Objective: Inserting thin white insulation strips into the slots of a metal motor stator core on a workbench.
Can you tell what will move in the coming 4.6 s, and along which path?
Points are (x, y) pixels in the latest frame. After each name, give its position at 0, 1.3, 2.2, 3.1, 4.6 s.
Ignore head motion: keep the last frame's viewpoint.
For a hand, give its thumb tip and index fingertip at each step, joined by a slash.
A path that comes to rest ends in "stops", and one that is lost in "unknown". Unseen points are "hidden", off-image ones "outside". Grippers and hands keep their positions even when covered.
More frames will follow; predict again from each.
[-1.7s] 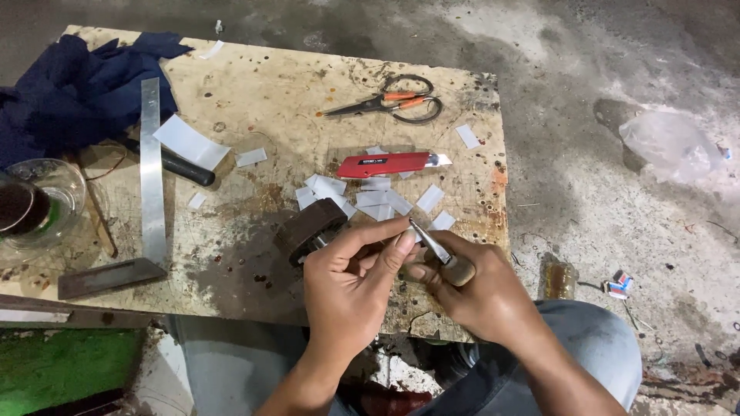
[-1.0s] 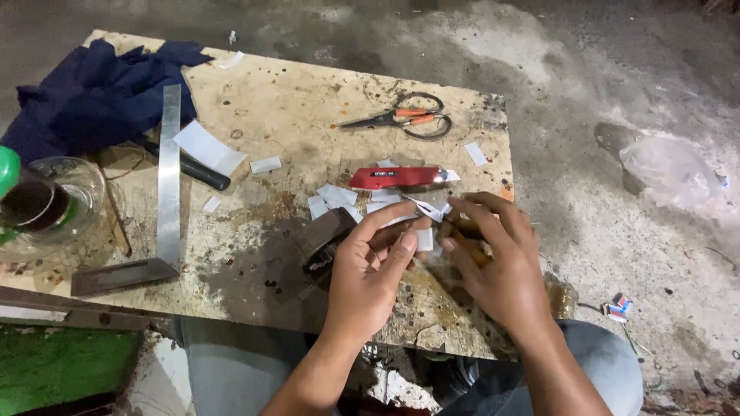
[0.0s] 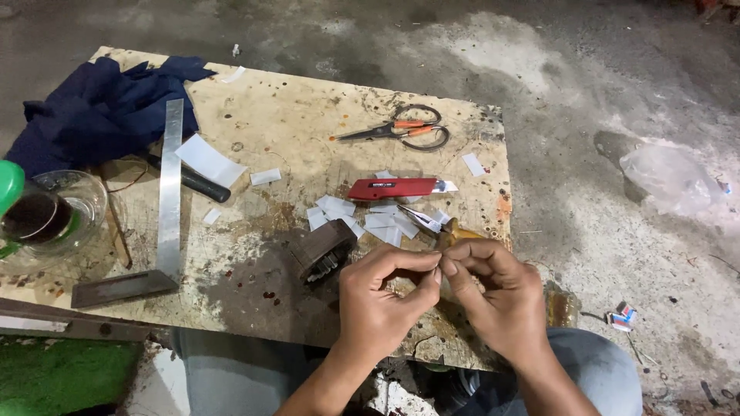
dark metal stator core: (325, 251) (325, 251) (325, 251) (325, 251) (352, 257)
left hand: (437, 274)/(437, 258) (441, 271)/(432, 234) (440, 279)/(444, 260) (433, 277)/(430, 256) (362, 256)/(348, 221)
right hand: (445, 272)/(450, 254) (456, 255)/(450, 240) (458, 266)/(443, 257) (435, 286)/(443, 250) (380, 293)/(371, 279)

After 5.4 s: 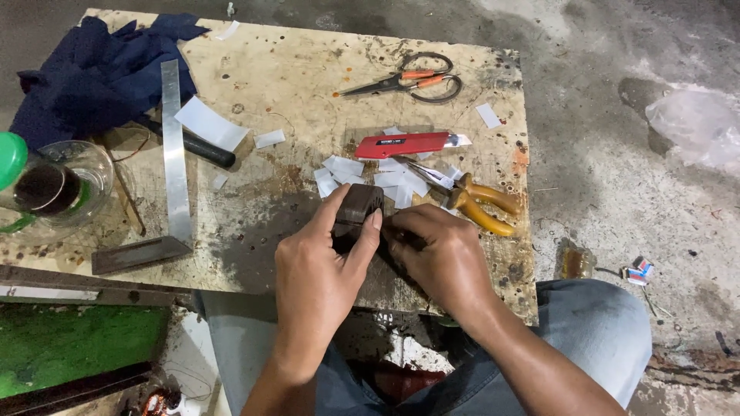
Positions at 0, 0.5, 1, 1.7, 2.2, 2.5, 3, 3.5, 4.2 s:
dark metal stator core: (358, 215) (359, 214) (360, 217) (353, 237) (353, 238) (352, 238) (354, 237) (318, 215) (318, 215)
left hand: (375, 221)/(347, 186) (370, 221)/(348, 185) (371, 227)/(355, 187) (326, 219)/(341, 210) (327, 233)/(344, 227) (322, 242)/(337, 238) (363, 260)/(345, 213) (326, 228)/(289, 179) (425, 219)/(432, 170)
right hand: (393, 240)/(389, 222) (381, 255)/(392, 219) (382, 251)/(390, 221) (389, 245)/(373, 204) (395, 241)/(370, 200) (394, 238)/(370, 198) (422, 216)/(405, 199) (403, 226)/(389, 208) (444, 230)/(421, 199)

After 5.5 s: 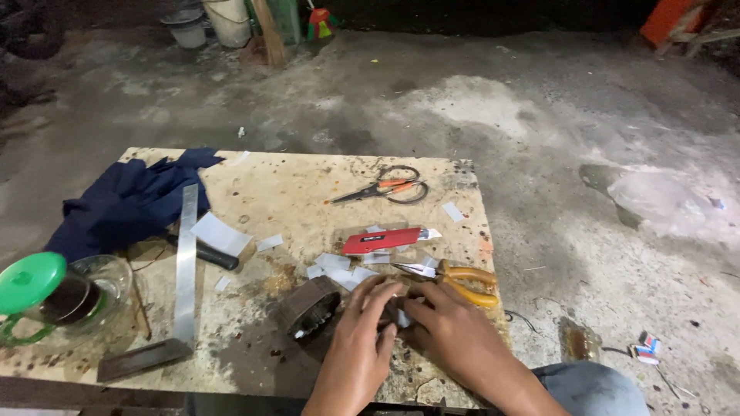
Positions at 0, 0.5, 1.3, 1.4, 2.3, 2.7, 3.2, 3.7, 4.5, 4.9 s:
yellow-handled needle-nose pliers: (445, 274) (445, 274) (445, 274) (445, 274) (445, 274) (445, 274) (445, 274) (445, 276) (433, 323) (437, 324)
white insulation strip: (402, 317) (403, 313) (403, 306) (401, 312) (400, 309) (406, 310) (409, 310) (397, 305) (387, 301) (393, 302)
left hand: (394, 328)/(403, 284) (380, 321)/(403, 288) (396, 310)/(398, 307) (395, 313)/(397, 311) (396, 319)/(396, 303) (400, 324)/(400, 306) (404, 313)/(403, 301) (391, 308)/(395, 295) (384, 313)/(382, 293) (390, 316)/(385, 292)
right hand: (402, 335)/(399, 304) (393, 339)/(386, 326) (402, 316)/(405, 306) (400, 323)/(398, 310) (404, 312)/(400, 305) (408, 312)/(406, 303) (410, 316)/(413, 305) (435, 304)/(439, 252) (410, 344)/(397, 302) (407, 339)/(404, 311)

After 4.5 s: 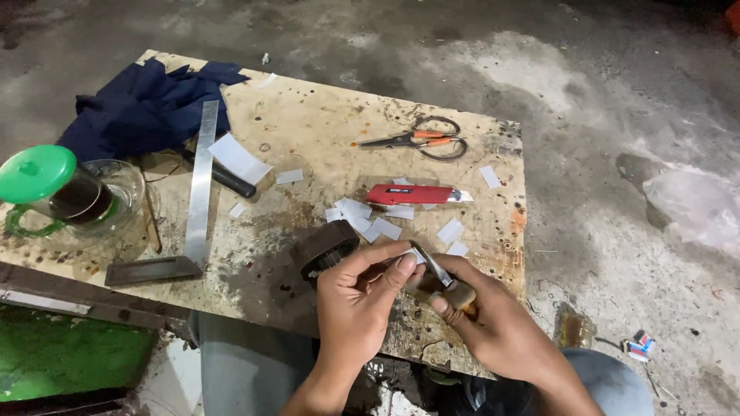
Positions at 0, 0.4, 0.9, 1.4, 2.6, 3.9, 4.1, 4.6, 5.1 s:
yellow-handled needle-nose pliers: (453, 288) (462, 288) (481, 271) (490, 266) (497, 274) (475, 282) (462, 292) (455, 292) (453, 289)
white insulation strip: (415, 257) (419, 259) (419, 278) (432, 269) (442, 269) (428, 257) (419, 257) (417, 262) (421, 266)
left hand: (411, 269)/(411, 247) (417, 273)/(412, 247) (406, 261)/(420, 241) (426, 274)/(434, 259) (434, 276)/(436, 262) (422, 264)/(428, 248) (420, 267)/(422, 253) (414, 274)/(417, 257) (416, 281)/(420, 262)
right hand: (431, 305)/(421, 259) (427, 299)/(427, 271) (439, 284)/(457, 228) (448, 270)/(451, 284) (448, 277)/(446, 274) (441, 286)/(438, 266) (435, 298)/(427, 259) (433, 305)/(422, 257) (444, 306)/(428, 251)

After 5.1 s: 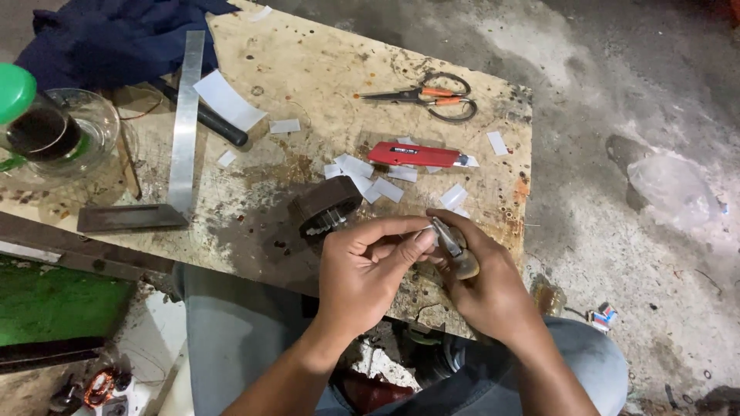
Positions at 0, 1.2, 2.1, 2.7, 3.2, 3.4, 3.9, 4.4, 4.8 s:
yellow-handled needle-nose pliers: (459, 255) (472, 199) stops
white insulation strip: (429, 230) (434, 217) (453, 236) (455, 248) (460, 230) (459, 235) (452, 242) (462, 250) (440, 229)
left hand: (429, 243)/(431, 225) (420, 223)/(429, 207) (452, 246)/(456, 224) (451, 250)/(455, 234) (451, 241)/(445, 219) (455, 242)/(454, 217) (451, 251)/(451, 231) (452, 255)/(457, 240) (437, 235)/(437, 227)
right hand: (446, 272)/(435, 215) (454, 223)/(486, 170) (462, 241)/(459, 233) (464, 244)/(451, 221) (469, 241)/(468, 224) (464, 247)/(460, 227) (463, 249)/(458, 237) (472, 246)/(455, 231) (448, 254)/(447, 226)

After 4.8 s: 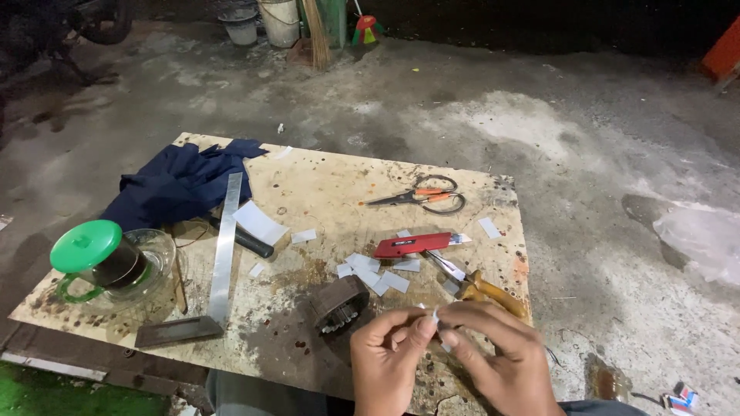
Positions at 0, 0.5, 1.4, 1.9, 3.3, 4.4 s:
dark metal stator core: (339, 304) (339, 304) (343, 304) (382, 304) (368, 299) (368, 303)
white insulation strip: (435, 317) (443, 327) (407, 332) hidden hidden hidden
left hand: (433, 322)/(435, 314) (438, 336)/(438, 321) (347, 315)/(331, 284) (398, 302)/(389, 274) (381, 296)/(367, 275) (370, 300)/(370, 273)
right hand: (444, 339)/(439, 313) (443, 351)/(442, 310) (419, 340)/(413, 332) (405, 341)/(396, 331) (395, 343)/(391, 325) (383, 332)/(401, 286)

